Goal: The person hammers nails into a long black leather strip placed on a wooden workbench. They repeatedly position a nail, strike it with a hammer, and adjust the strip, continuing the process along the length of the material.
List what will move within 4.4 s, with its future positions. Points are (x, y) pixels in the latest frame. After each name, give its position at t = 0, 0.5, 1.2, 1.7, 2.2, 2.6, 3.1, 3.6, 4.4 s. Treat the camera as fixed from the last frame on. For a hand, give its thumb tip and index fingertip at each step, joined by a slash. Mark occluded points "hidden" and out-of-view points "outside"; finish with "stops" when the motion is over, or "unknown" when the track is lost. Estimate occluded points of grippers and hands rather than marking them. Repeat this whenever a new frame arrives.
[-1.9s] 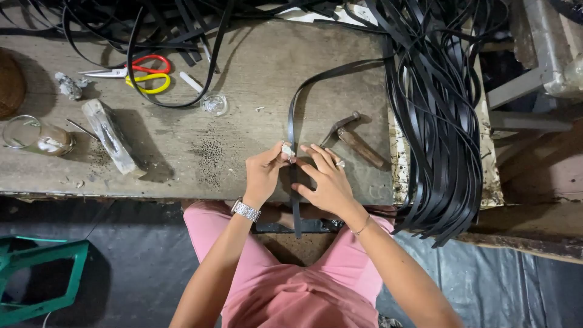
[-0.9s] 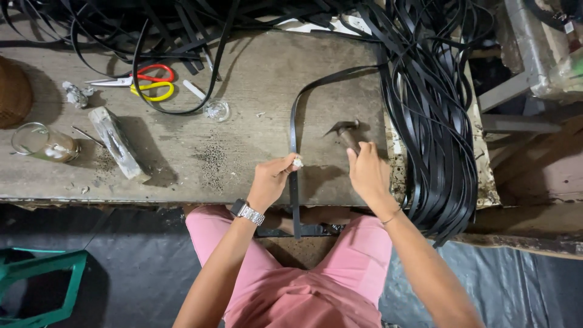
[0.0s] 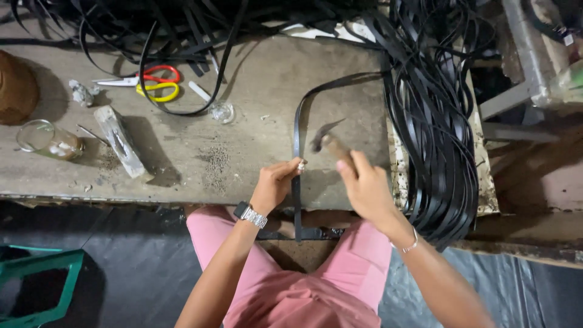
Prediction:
wooden-handled hammer: (337, 150) (357, 145) (357, 145) (357, 145) (356, 144) (335, 159) (326, 159) (354, 144) (356, 146)
nail-like metal punch with white wrapping: (301, 167) (300, 165) (292, 158) (295, 161) (299, 165) (301, 167) (301, 166) (299, 167) (289, 158)
left hand: (296, 170)/(300, 158) (294, 169)/(298, 156) (289, 162)/(288, 148) (292, 163)/(292, 150) (294, 169)/(296, 156) (295, 170)/(298, 160) (295, 169)/(299, 160) (293, 169)/(297, 156) (285, 162)/(283, 148)
right hand: (329, 165)/(340, 155) (308, 175)/(307, 150) (293, 193)/(299, 166) (293, 192)/(300, 166) (354, 155)/(369, 148) (330, 175)/(338, 173) (327, 180)/(334, 174) (344, 157)/(347, 146) (296, 190)/(298, 166)

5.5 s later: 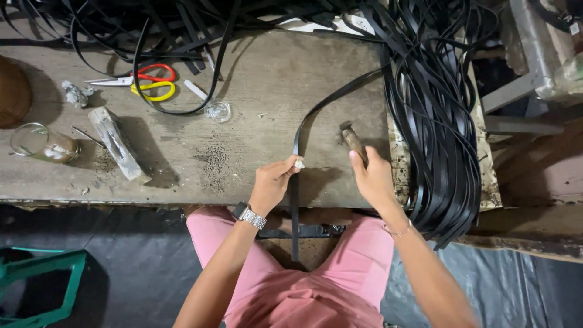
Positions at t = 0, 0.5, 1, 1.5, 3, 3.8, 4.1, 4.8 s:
wooden-handled hammer: (353, 144) (349, 154) (356, 142) (358, 149) (360, 144) (325, 160) (363, 142) (362, 150)
nail-like metal punch with white wrapping: (299, 165) (299, 165) (298, 165) (286, 158) (297, 164) (300, 165) (299, 164) (256, 158)
left hand: (294, 169)/(296, 157) (292, 168)/(298, 160) (293, 168)/(296, 155) (283, 162)/(278, 149) (290, 168)/(293, 153) (291, 168)/(300, 159) (289, 169)/(296, 155) (253, 158)/(258, 149)
right hand: (351, 155)/(359, 151) (348, 173)/(351, 176) (353, 152)/(364, 144) (290, 190)/(297, 163) (358, 156)/(371, 153) (326, 179)/(332, 185) (361, 156)/(376, 149) (290, 187)/(299, 165)

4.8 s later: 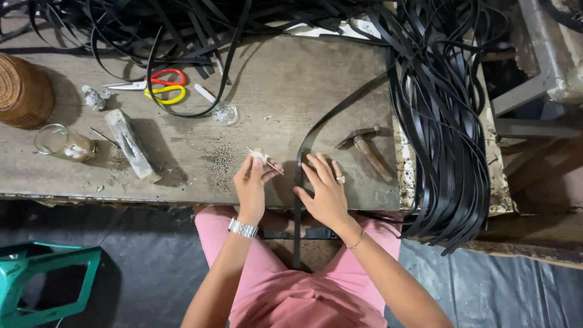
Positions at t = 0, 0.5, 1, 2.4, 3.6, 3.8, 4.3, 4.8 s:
wooden-handled hammer: (366, 150) (366, 150) (366, 150) (366, 150) (366, 150) (366, 150) (366, 150) (348, 154)
long black leather strip: (301, 149) (315, 153) (297, 146) stops
nail-like metal punch with white wrapping: (261, 158) (291, 189) (287, 213) (288, 160) (289, 159) (290, 159) (295, 173) (298, 175)
left hand: (257, 158)/(263, 149) (307, 185)/(305, 184) (297, 207)/(295, 217) (293, 162)/(286, 154) (294, 161)/(284, 149) (293, 162)/(284, 150) (298, 175)/(294, 160) (300, 180)/(299, 169)
right hand: (294, 187)/(303, 165) (308, 187)/(309, 181) (293, 151)/(291, 155) (294, 199)/(299, 169) (295, 198)/(298, 168) (294, 198)/(298, 169) (341, 161)/(344, 147) (349, 173)/(358, 179)

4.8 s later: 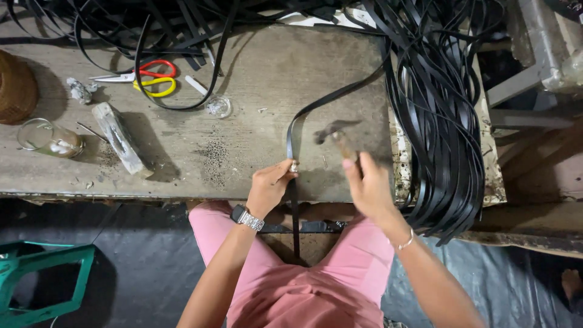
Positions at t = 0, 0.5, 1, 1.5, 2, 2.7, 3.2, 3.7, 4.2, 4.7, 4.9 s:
wooden-handled hammer: (344, 146) (337, 166) (358, 138) (361, 141) (361, 141) (361, 141) (356, 138) (349, 156) (357, 136) stops
nail-like metal punch with white wrapping: (293, 168) (296, 168) (294, 166) (278, 154) (283, 152) (290, 157) (293, 161) (295, 162) (294, 161) (283, 155) (277, 151)
left hand: (296, 173)/(295, 162) (297, 174)/(292, 161) (295, 171)/(290, 156) (281, 156)/(277, 144) (287, 155)/(275, 141) (292, 163)/(286, 147) (294, 167)/(293, 153) (294, 167)/(294, 153) (294, 167)/(291, 152) (286, 158)/(280, 143) (281, 153)/(274, 139)
right hand: (345, 165)/(354, 171) (339, 187)/(343, 175) (358, 151)/(368, 141) (290, 186)/(293, 157) (289, 189)/(293, 157) (289, 185)/(298, 150) (354, 149)/(363, 152) (348, 172)/(352, 163) (356, 148)/(368, 138) (287, 182)/(290, 154) (287, 186)/(290, 154)

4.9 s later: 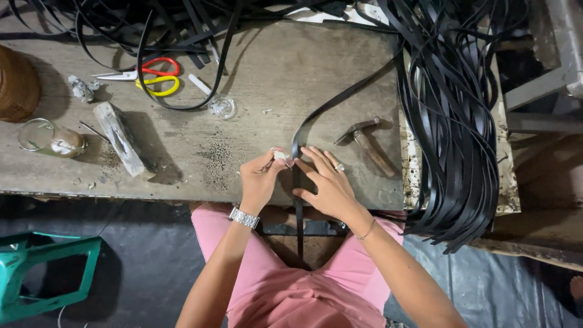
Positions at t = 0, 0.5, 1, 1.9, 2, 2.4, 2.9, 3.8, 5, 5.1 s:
wooden-handled hammer: (367, 145) (367, 145) (367, 145) (365, 142) (351, 150) (343, 162) (363, 142) stops
long black leather strip: (295, 141) (295, 141) (294, 142) (295, 142) (295, 142) (295, 142) (295, 142) (296, 145) (304, 157) (303, 157)
nail-like metal punch with white wrapping: (281, 157) (288, 156) (291, 157) (297, 162) (298, 161) (298, 163) (299, 162) (285, 225) (305, 227) (300, 224)
left hand: (285, 159)/(278, 144) (292, 159)/(288, 146) (295, 161)/(290, 146) (298, 168)/(296, 153) (299, 168)/(297, 153) (300, 168)/(299, 154) (299, 167)/(297, 152) (284, 227)/(292, 226) (305, 230)/(309, 228) (299, 226)/(299, 223)
right hand: (291, 192)/(295, 159) (290, 194)/(296, 161) (289, 193)/(297, 162) (365, 159)/(373, 168) (353, 170)/(360, 184) (345, 186)/(355, 189) (360, 155)/(375, 148) (293, 191)/(311, 158) (298, 187)/(305, 157) (295, 193)/(304, 159)

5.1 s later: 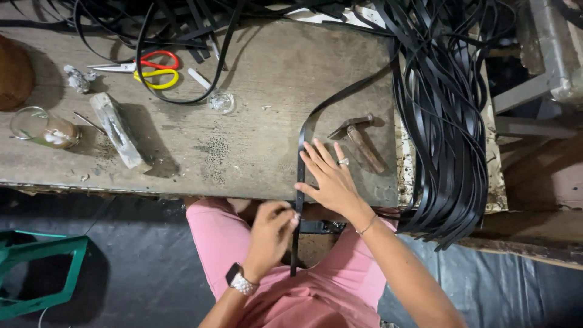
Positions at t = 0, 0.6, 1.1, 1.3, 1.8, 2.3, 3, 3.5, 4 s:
nail-like metal punch with white wrapping: (296, 217) (290, 148) (286, 145) (283, 145) (287, 146) (289, 147) (289, 147) (299, 156) (299, 155)
left hand: (295, 219)/(296, 216) (291, 145)/(292, 141) (289, 145)/(285, 136) (288, 144)/(282, 134) (291, 148)/(285, 136) (292, 151)/(285, 138) (292, 150)/(286, 137) (301, 159)/(300, 146) (301, 161)/(300, 148)
right hand: (292, 186)/(302, 153) (298, 189)/(298, 155) (294, 193)/(295, 155) (294, 193)/(294, 156) (294, 192)/(294, 156) (293, 193)/(294, 155) (292, 193)/(295, 156) (343, 153)/(351, 141) (355, 160)/(360, 168)

